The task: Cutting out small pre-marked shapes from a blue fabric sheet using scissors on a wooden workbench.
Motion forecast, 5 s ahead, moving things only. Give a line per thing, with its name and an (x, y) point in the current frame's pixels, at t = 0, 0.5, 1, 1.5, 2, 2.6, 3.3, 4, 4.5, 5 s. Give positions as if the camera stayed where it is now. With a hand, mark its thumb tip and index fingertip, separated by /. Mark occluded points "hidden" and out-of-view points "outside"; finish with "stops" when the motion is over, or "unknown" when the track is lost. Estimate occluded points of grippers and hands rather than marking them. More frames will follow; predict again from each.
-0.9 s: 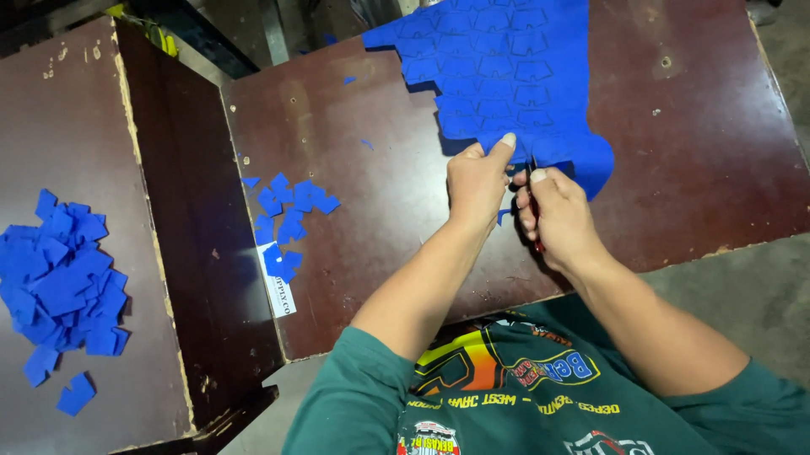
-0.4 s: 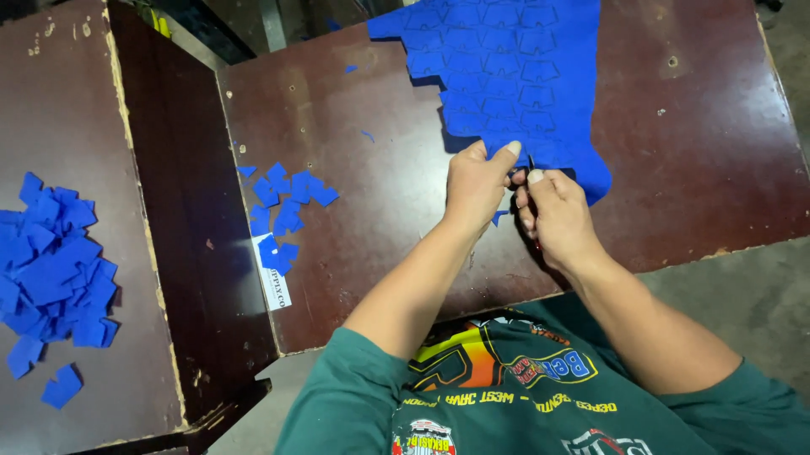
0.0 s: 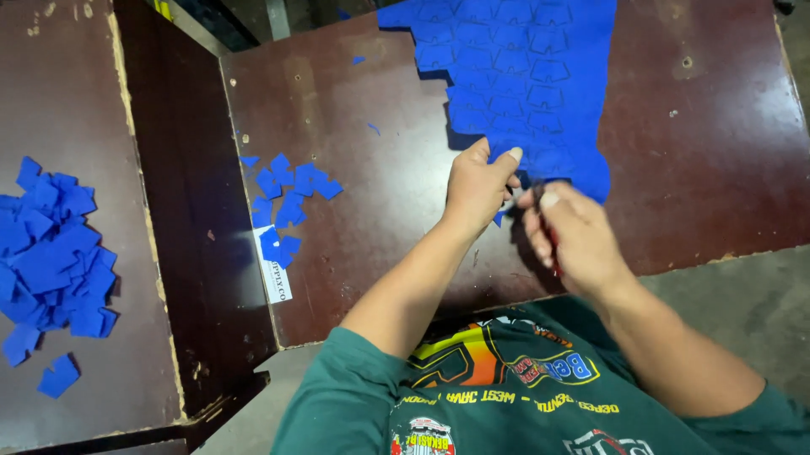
small red-handled scissors: (542, 217) (558, 191) (537, 195) (532, 198) (536, 194) stops
right hand: (547, 192)/(524, 201) (558, 171)/(539, 174) (536, 187)/(518, 196) (533, 187)/(517, 198) (536, 182)/(518, 191) stops

